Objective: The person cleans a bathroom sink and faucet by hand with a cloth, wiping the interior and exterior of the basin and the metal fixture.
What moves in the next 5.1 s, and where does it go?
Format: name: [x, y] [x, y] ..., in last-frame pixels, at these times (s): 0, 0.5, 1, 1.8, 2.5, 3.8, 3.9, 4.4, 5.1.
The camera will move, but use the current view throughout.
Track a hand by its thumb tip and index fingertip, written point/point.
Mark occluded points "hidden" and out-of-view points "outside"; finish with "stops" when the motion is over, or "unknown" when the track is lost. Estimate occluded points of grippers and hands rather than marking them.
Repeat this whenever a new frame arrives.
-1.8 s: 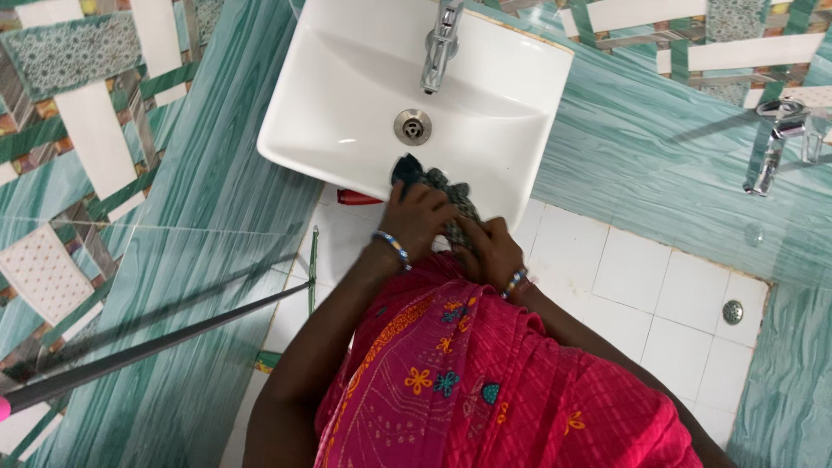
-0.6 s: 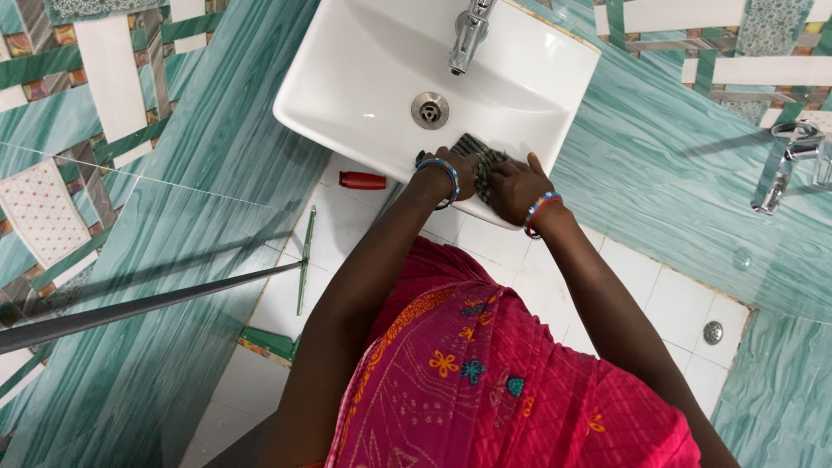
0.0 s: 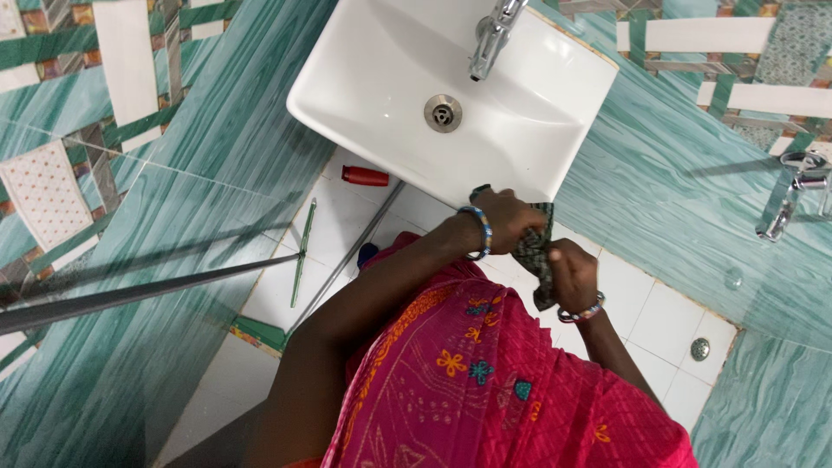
dark green checkered cloth: [533, 247] [489, 182] [466, 163] [361, 111] [308, 71] [427, 197] [439, 205] [549, 211] [543, 111]
left hand: [521, 236]/[536, 229] [491, 250]/[504, 213] [470, 229]/[477, 179] [360, 148]/[355, 111] [315, 145]/[285, 97] [477, 276]/[468, 255] [489, 281]/[485, 269] [522, 255]/[526, 219] [508, 234]/[511, 205]
right hand: [550, 251]/[547, 255] [496, 246]/[516, 221] [467, 213]/[483, 171] [358, 152]/[370, 114] [307, 123]/[289, 79] [458, 236]/[444, 221] [476, 245]/[457, 231] [576, 225]/[575, 193] [548, 128]/[592, 77]

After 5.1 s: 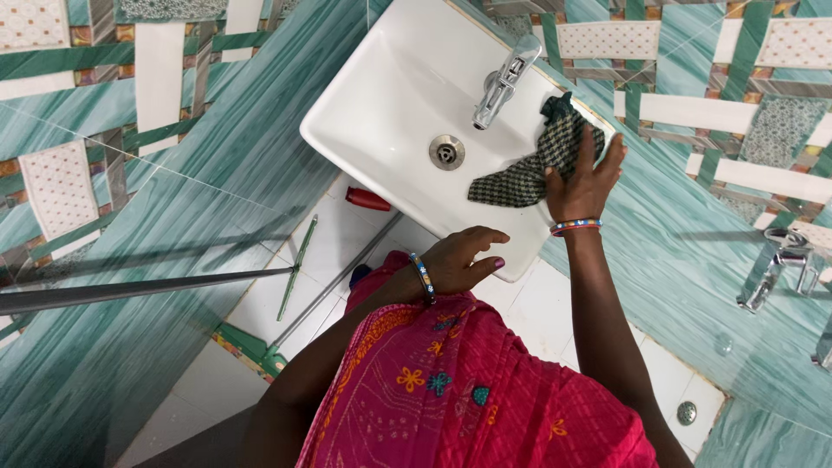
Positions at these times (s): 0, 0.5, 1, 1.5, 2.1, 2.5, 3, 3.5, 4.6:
dark green checkered cloth: [543, 159] [520, 138] [518, 139] [538, 184] [488, 166] [454, 129] [367, 57] [349, 134] [508, 237]
left hand: [501, 265]/[507, 239] [484, 258]/[489, 232] [495, 266]/[499, 244] [505, 275]/[511, 250] [482, 251]/[486, 228] [434, 223]/[436, 198] [368, 150]/[332, 84] [411, 166]/[389, 139] [517, 285]/[532, 251]
right hand: [547, 174]/[590, 134] [526, 126]/[560, 100] [510, 143]/[547, 104] [541, 209]/[572, 177] [477, 195]/[504, 164] [435, 156]/[468, 126] [366, 90]/[383, 45] [398, 172]/[389, 162] [529, 293]/[527, 265]

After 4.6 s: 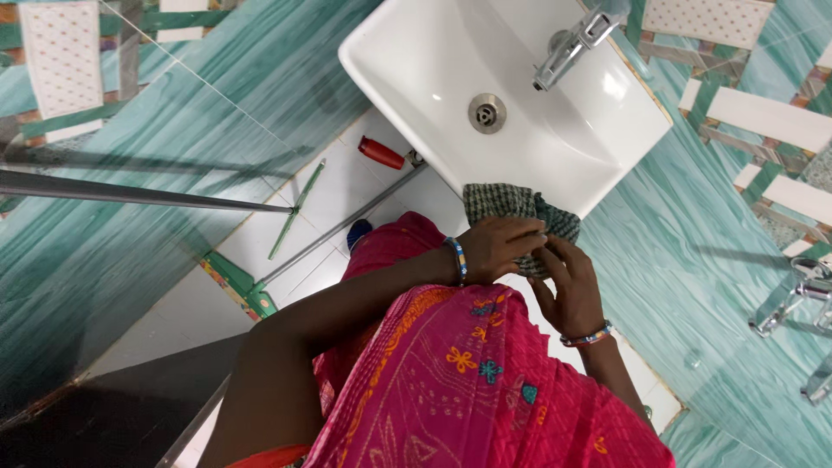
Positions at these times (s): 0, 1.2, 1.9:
dark green checkered cloth: [523, 218] [456, 160] [382, 51]
left hand: [519, 269]/[543, 238] [440, 183]/[460, 147] [357, 66]/[380, 36]
right hand: [531, 278]/[537, 250] [444, 195]/[467, 154] [349, 75]/[395, 21]

